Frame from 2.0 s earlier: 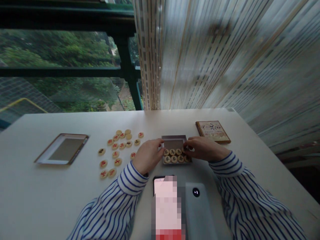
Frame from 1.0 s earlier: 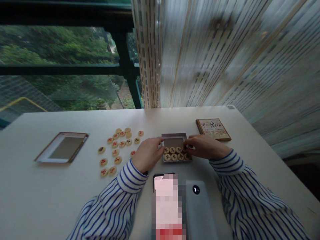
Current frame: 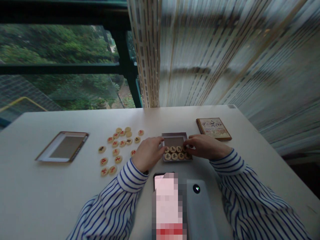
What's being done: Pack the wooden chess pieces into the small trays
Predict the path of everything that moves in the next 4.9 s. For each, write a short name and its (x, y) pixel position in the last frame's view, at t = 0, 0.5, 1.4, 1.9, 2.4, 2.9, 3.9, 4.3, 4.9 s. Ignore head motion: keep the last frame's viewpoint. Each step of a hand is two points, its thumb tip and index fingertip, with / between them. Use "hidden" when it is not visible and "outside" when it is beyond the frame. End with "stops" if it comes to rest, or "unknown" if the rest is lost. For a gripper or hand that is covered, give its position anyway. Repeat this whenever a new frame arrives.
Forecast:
round wooden chess piece with black character: hidden hidden hidden (137, 159) (137, 159) (138, 158) (127, 148) stops
left hand: (166, 146)/(165, 140) (166, 146)/(165, 141) (159, 139)/(160, 134) (146, 134)/(147, 129) (137, 158)/(139, 150) (138, 161)/(142, 153) (125, 152)/(127, 144) stops
right hand: (187, 149)/(184, 149) (187, 149)/(184, 149) (190, 138)/(186, 138) (188, 141)/(185, 141) (175, 148)/(173, 148) (161, 156)/(159, 156) (154, 154)/(151, 154) (142, 155)/(140, 152) (128, 156)/(128, 151)

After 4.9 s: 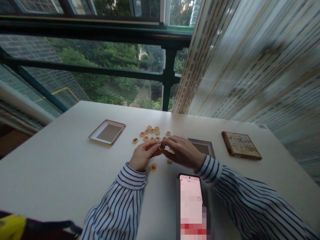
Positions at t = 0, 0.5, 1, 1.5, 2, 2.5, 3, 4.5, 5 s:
round wooden chess piece with black character: (162, 145) (156, 153) (156, 156) stops
round wooden chess piece with red character: hidden hidden hidden (172, 146) (170, 137) (170, 138) (169, 140) (172, 141) hidden
round wooden chess piece with black character: (170, 161) (170, 161) (170, 161) (170, 161) (170, 161) (170, 161) (170, 161) (170, 157) (164, 145)
left hand: (160, 145)/(161, 142) (147, 138)/(148, 136) (148, 140)/(149, 136) (154, 143)/(155, 139) (159, 144)/(160, 139) (169, 141)/(168, 139) (167, 140)/(167, 139) (171, 159)/(171, 157) (163, 144)/(165, 145)
right hand: (164, 151)/(162, 146) (158, 156)/(160, 152) (163, 150)/(164, 146) (170, 147)/(173, 145) (169, 141)/(168, 138) (173, 143)/(169, 138) (172, 146)/(167, 139) (174, 141)/(175, 137) (173, 144)/(170, 142)

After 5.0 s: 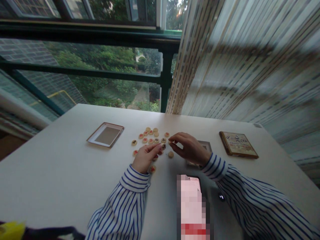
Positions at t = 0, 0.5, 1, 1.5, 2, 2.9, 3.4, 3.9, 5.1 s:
round wooden chess piece with black character: (170, 155) (170, 155) (170, 155) (170, 154) (170, 154) (168, 147) (169, 150) (177, 153) (201, 161)
left hand: (162, 146)/(164, 146) (160, 144)/(163, 147) (154, 140)/(156, 141) (156, 142)/(157, 140) (157, 143)/(157, 140) (168, 153)/(167, 144) (170, 154)/(170, 148) (178, 159)/(176, 151) (203, 166)/(200, 160)
right hand: (172, 145)/(169, 143) (163, 150)/(161, 145) (167, 147)/(167, 145) (166, 149)/(168, 147) (171, 154)/(170, 151) (170, 146)/(167, 146) (171, 149)/(168, 148) (183, 154)/(179, 152) (207, 164)/(203, 160)

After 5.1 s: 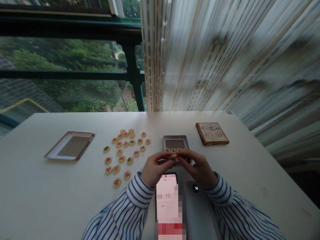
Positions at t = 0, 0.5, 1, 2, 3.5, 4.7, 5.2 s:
right hand: (179, 159)/(176, 155) (176, 164)/(173, 160) (176, 165)/(173, 161) (176, 165)/(173, 156) (176, 166)/(172, 157) (175, 166)/(174, 160) (176, 163)/(175, 162)

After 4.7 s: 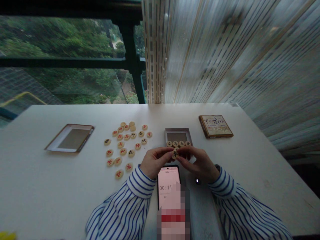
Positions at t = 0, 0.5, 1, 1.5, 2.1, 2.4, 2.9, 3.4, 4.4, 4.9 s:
round wooden chess piece with black character: (175, 153) (177, 152) (176, 152) (175, 152) (176, 150) (180, 145) (188, 132) (187, 135) stops
left hand: (174, 153)/(175, 150) (178, 158)/(176, 152) (177, 155)/(176, 150) (176, 153)/(174, 150) (175, 152)/(173, 149) (170, 149)/(169, 145) (167, 150)/(167, 144) stops
right hand: (178, 159)/(177, 153) (179, 156)/(178, 155) (186, 153)/(175, 143) (184, 155)/(175, 143) (179, 158)/(174, 149) (182, 150)/(176, 143) (191, 136)/(186, 132) (188, 138)/(186, 135) stops

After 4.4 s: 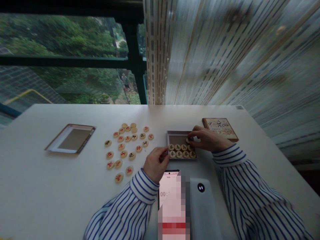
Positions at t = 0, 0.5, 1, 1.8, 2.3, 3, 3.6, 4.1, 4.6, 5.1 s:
right hand: (190, 142)/(188, 140) (190, 141)/(187, 139) (191, 141)/(188, 140) (191, 142)/(188, 140) (191, 141)/(188, 140) (191, 141)/(188, 139) (198, 143)/(194, 137) (196, 149)/(191, 143) (196, 149)/(191, 143) (200, 146)/(197, 145)

